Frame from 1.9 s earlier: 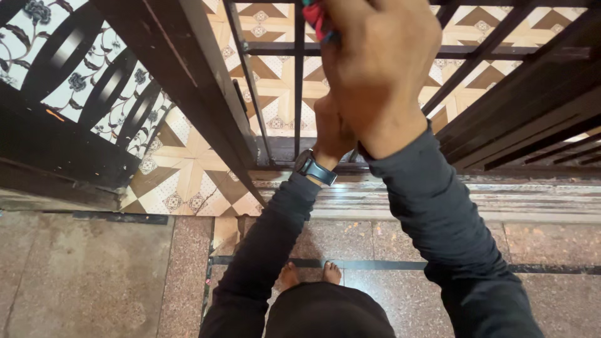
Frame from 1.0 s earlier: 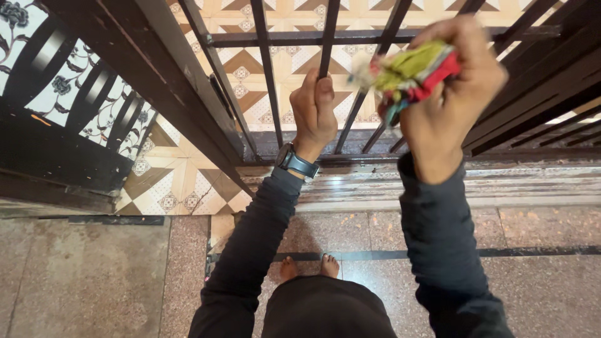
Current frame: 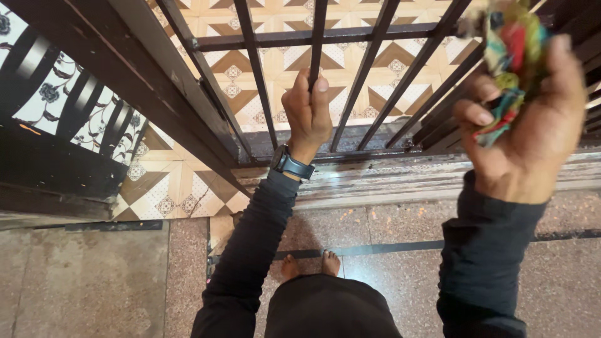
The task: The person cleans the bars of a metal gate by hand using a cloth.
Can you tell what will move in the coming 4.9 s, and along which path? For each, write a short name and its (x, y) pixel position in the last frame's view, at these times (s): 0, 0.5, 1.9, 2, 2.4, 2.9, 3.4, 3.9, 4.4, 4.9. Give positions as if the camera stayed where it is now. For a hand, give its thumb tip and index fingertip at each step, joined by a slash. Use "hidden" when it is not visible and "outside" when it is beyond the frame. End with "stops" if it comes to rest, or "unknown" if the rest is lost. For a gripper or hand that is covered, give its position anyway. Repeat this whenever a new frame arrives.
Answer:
multicolored cloth: (508, 66) (486, 44) (547, 31) (518, 42) (509, 40) (483, 26) (493, 24) (478, 25) (464, 51) (481, 40)
right hand: (554, 53)/(514, 54) (507, 18)/(487, 21) (527, 43)/(516, 49) (491, 51)/(487, 46) (476, 55)/(476, 51) (493, 67)/(494, 14) (469, 66)/(480, 11) (465, 47)/(454, 38) (460, 60)/(459, 35) (495, 70)/(480, 31)

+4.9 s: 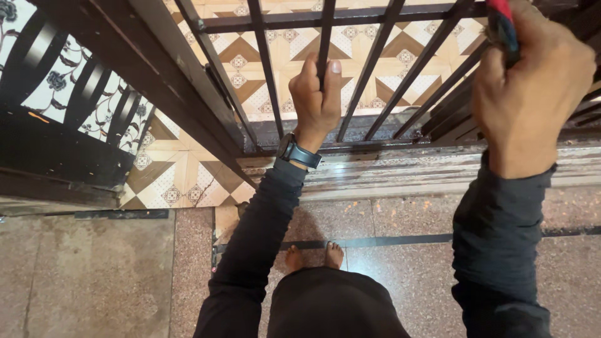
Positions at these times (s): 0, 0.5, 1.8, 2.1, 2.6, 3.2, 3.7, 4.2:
multicolored cloth: (502, 28) (477, 47) (470, 3) (437, 17) (370, 36) (333, 39) (358, 29) (339, 40)
left hand: (335, 61)/(332, 59) (335, 61)/(333, 62) (336, 59)/(330, 69) (335, 61)/(329, 70) (340, 59)/(331, 66) (340, 68)/(327, 65) (334, 61)/(328, 70) (363, 68)/(332, 48)
right hand: (516, 61)/(502, 19) (452, 65)/(461, 31) (489, 13)/outside (429, 49)/(423, 42) (372, 31)/(355, 28) (338, 65)/(328, 20) (364, 38)/(360, 0) (351, 21)/(335, 31)

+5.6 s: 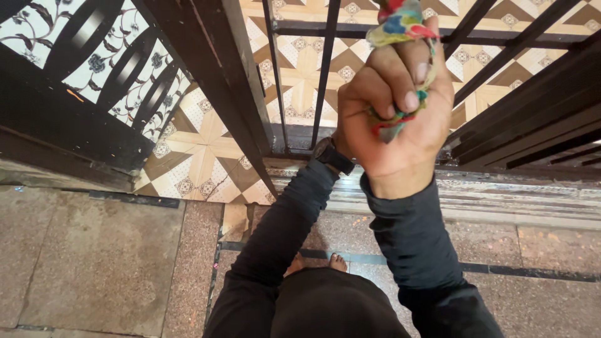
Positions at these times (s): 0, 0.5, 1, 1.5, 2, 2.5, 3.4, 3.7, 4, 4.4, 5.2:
multicolored cloth: (404, 42) (351, 40) (336, 56) (320, 70) (284, 75) (315, 60) (467, 89) (433, 106) (431, 116) (407, 135) (399, 135)
left hand: (369, 142)/(367, 122) (369, 135)/(368, 115) (364, 123)/(362, 101) (363, 112)/(357, 91) (394, 89)/(403, 76) (387, 91)/(379, 74) (398, 77)/(389, 76) (395, 75)/(388, 81) (396, 68)/(386, 79) (396, 70)/(385, 83) (393, 72)/(383, 83)
right hand: (438, 25)/(426, 80) (341, 53)/(377, 9) (330, 87)/(362, 28) (313, 92)/(337, 36) (286, 74)/(295, 25) (308, 59)/outside (462, 81)/(483, 59) (423, 105)/(428, 89) (421, 108)/(425, 92) (399, 129)/(401, 117) (394, 133)/(390, 124)

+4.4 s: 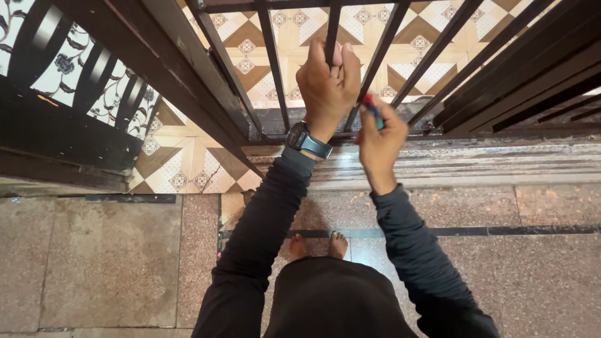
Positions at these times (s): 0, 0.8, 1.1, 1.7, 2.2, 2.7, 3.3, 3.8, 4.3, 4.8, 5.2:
multicolored cloth: (373, 111) (366, 112) (453, 52) (427, 65) (423, 73) (412, 95) (472, 78) (462, 103) (451, 114) (428, 132) (412, 140)
left hand: (346, 43)/(336, 58) (343, 46)/(335, 59) (335, 49)/(327, 61) (339, 42)/(318, 16) (340, 45)/(320, 26) (320, 47)/(315, 33) (328, 44)/(322, 46) (344, 43)/(334, 48) (345, 47)/(335, 57) (346, 45)/(336, 53) (348, 43)/(338, 54)
right hand: (364, 106)/(365, 93) (360, 110)/(356, 102) (445, 46)/(449, 29) (410, 55)/(406, 55) (407, 62)/(405, 58) (401, 94)/(404, 84) (456, 75)/(449, 74) (454, 99)/(457, 82) (441, 108)/(443, 97) (428, 137)/(435, 122) (408, 137)/(414, 131)

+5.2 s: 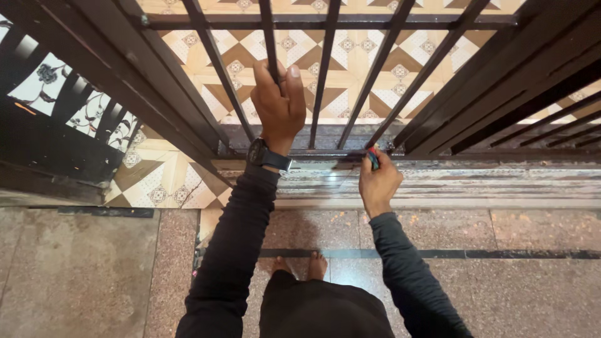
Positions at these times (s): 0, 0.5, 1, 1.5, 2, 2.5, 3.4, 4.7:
multicolored cloth: (373, 158) (355, 151) (358, 143) (384, 85) (359, 115) (375, 96) (367, 97) (387, 78)
left hand: (292, 66)/(285, 76) (294, 69)/(286, 76) (291, 67)/(275, 65) (285, 64)/(275, 57) (286, 65)/(275, 58) (292, 70)/(280, 62) (291, 71)/(278, 63) (291, 69)/(279, 73)
right hand: (369, 155)/(375, 150) (354, 152)/(360, 142) (353, 128)/(352, 125) (378, 75)/(373, 70) (352, 109)/(351, 100) (367, 94)/(375, 81) (363, 86)/(378, 79) (371, 69)/(384, 58)

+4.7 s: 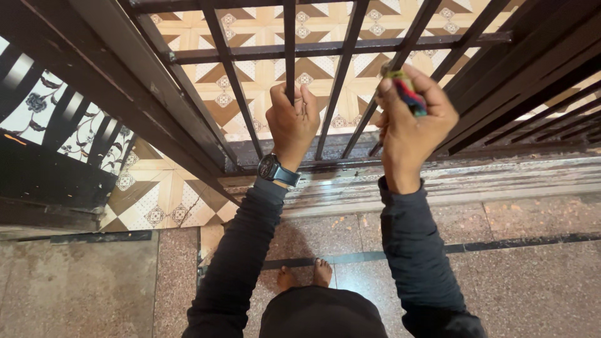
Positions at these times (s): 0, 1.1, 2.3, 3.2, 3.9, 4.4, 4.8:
multicolored cloth: (404, 90) (387, 113) (364, 140) (351, 157) (323, 173) (328, 173) (350, 153)
right hand: (388, 83)/(399, 72) (371, 106)/(380, 95) (352, 142)/(353, 129) (346, 157)/(348, 145) (330, 172)/(323, 150) (331, 178)/(328, 157) (350, 152)/(346, 141)

